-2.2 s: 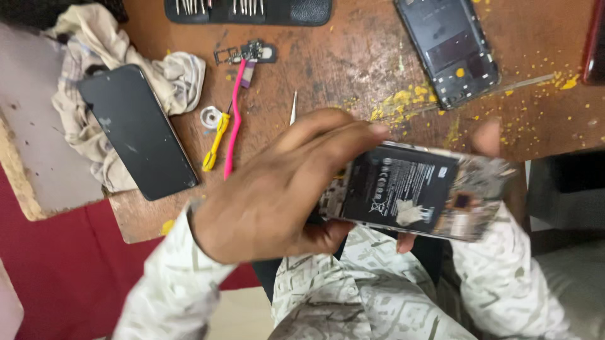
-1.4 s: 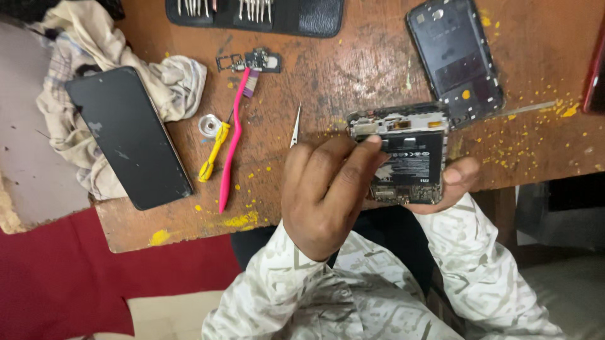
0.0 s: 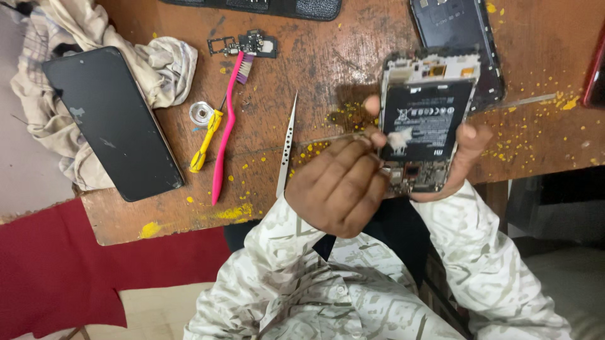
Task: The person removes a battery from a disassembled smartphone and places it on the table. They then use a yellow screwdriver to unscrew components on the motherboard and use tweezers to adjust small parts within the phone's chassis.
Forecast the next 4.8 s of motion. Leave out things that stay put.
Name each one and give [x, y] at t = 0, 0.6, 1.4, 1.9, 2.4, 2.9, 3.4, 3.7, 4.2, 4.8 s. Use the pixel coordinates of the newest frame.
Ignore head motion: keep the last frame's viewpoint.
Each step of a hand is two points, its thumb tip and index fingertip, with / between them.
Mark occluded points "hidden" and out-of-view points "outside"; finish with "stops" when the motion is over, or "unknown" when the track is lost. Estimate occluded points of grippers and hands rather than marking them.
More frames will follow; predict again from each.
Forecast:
opened smartphone chassis: [425, 125] [397, 143] [389, 148] [380, 152] [398, 145] [410, 128] [407, 133] [411, 129] [407, 138] [396, 157]
black phone battery: [424, 121] [401, 146] [388, 153] [386, 155] [399, 146] [409, 128] [408, 133] [412, 129] [408, 139] [399, 162]
left hand: [376, 176]/[374, 167] [397, 147]/[398, 132] [361, 160]/[353, 143] [385, 153]/[384, 136] [295, 151]/[301, 132] [305, 172]/[302, 159] [312, 158]/[304, 155] [259, 213]/[243, 214] [259, 222]/[240, 202] [402, 178]/[396, 150]
right hand: [466, 133]/[393, 102] [440, 152]/[388, 127] [435, 167]/[363, 124] [426, 166]/[381, 130] [455, 142]/[366, 108] [470, 124]/[386, 104] [468, 125]/[381, 103] [471, 120]/[388, 101] [466, 140]/[381, 100] [445, 162]/[392, 127]

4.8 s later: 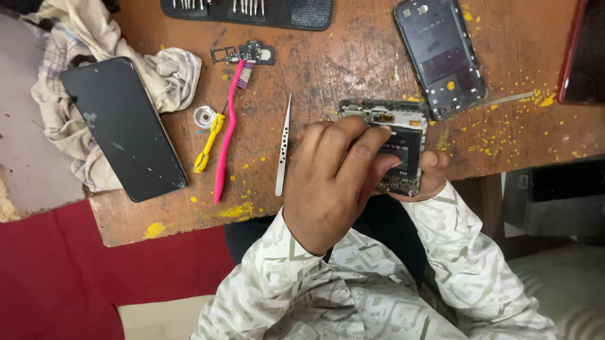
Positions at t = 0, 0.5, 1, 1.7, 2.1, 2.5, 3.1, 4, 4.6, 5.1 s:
opened smartphone chassis: [386, 148] [381, 152] [376, 146] [385, 143] [379, 137] [380, 149] [382, 150] [404, 149] [404, 204] [398, 154]
black phone battery: [389, 152] [385, 153] [381, 146] [379, 139] [382, 131] [381, 140] [386, 142] [384, 139] [384, 190] [353, 170]
left hand: [392, 161]/[385, 131] [391, 164]/[386, 127] [390, 167]/[395, 121] [387, 162]/[391, 110] [397, 157]/[399, 98] [387, 161]/[389, 106] [394, 164]/[391, 113] [397, 162]/[363, 112] [402, 202]/[389, 147] [362, 172]/[351, 104]
right hand: [431, 154]/[382, 127] [416, 157]/[377, 125] [418, 147]/[377, 110] [414, 138]/[371, 97] [418, 131]/[377, 92] [417, 142]/[376, 96] [419, 144]/[380, 96] [403, 186]/[413, 116] [410, 237]/[410, 174] [403, 177]/[391, 89]

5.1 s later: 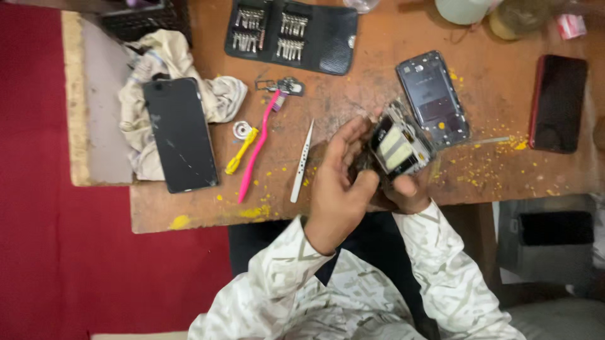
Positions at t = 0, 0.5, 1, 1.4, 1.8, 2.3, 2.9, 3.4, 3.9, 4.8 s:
opened smartphone chassis: [399, 145] [397, 129] [370, 154] [360, 152] [356, 146] [356, 146] [356, 146] [353, 147] [361, 141] [357, 153]
black phone battery: [364, 166] [317, 166] [315, 170] [314, 168] [362, 179] [401, 73] [373, 80] stops
perforated metal tweezers: [302, 161] [302, 161] [302, 161] [302, 161] [302, 161] [306, 150] [271, 137] [271, 125] [275, 135] [275, 135]
left hand: [371, 168]/[365, 116] [294, 170]/[283, 126] [290, 174]/[276, 128] [290, 171]/[265, 126] [398, 234]/[426, 235] [313, 188]/[300, 167] [292, 171]/[289, 149] [309, 160]/[310, 132] [328, 184]/[334, 123] [366, 212]/[318, 162]
right hand: [403, 172]/[395, 115] [449, 120]/[385, 90] [383, 123]/[372, 129] [362, 131]/[366, 113] [409, 178]/[399, 169] [428, 76]/[423, 66] [383, 131]/[425, 84] [367, 188]/[382, 122] [386, 177]/[405, 119] [396, 231]/[407, 210]

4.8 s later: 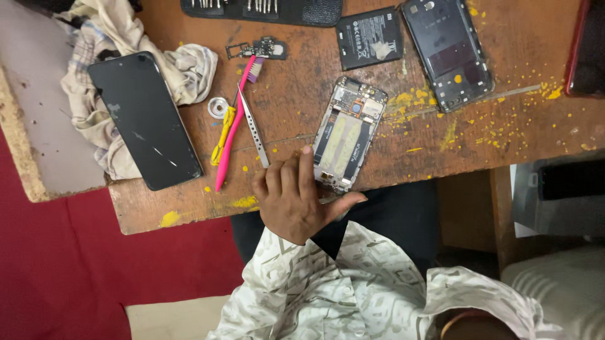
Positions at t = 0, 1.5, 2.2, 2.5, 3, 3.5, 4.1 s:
opened smartphone chassis: [347, 135] [336, 131] stops
left hand: [363, 197]/[302, 147] [357, 191]/[307, 153] [355, 187]/[304, 156] [357, 184]/[307, 156] [352, 188]/[308, 153] [277, 168]/[276, 152] [292, 169]/[290, 157]
right hand: [397, 224]/[409, 199] [364, 152]/[369, 111] [363, 157]/[366, 120] [362, 153]/[366, 119] [360, 147]/[365, 115] [359, 139]/[367, 116] [361, 127]/[362, 107]

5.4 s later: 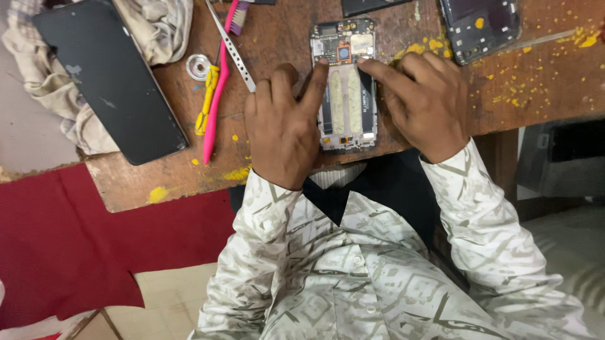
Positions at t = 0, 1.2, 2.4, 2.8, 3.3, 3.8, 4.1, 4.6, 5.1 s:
opened smartphone chassis: [344, 85] [344, 85] [354, 92] [371, 94] [366, 91] stops
left hand: [304, 99]/[321, 58] [306, 92]/[310, 49] [383, 159]/[322, 110] [313, 133]/[287, 99] [240, 125]/[233, 113] [299, 138]/[283, 126] [323, 154]/[311, 118] [314, 142]/[312, 118] [311, 140]/[311, 118]
right hand: [387, 82]/[369, 66] [384, 107]/[386, 85] [394, 102]/[380, 84] [385, 128]/[392, 117] [375, 136]/[395, 73] [373, 137]/[395, 71] [374, 137]/[384, 91] [375, 139]/[383, 98] [375, 137]/[382, 97]

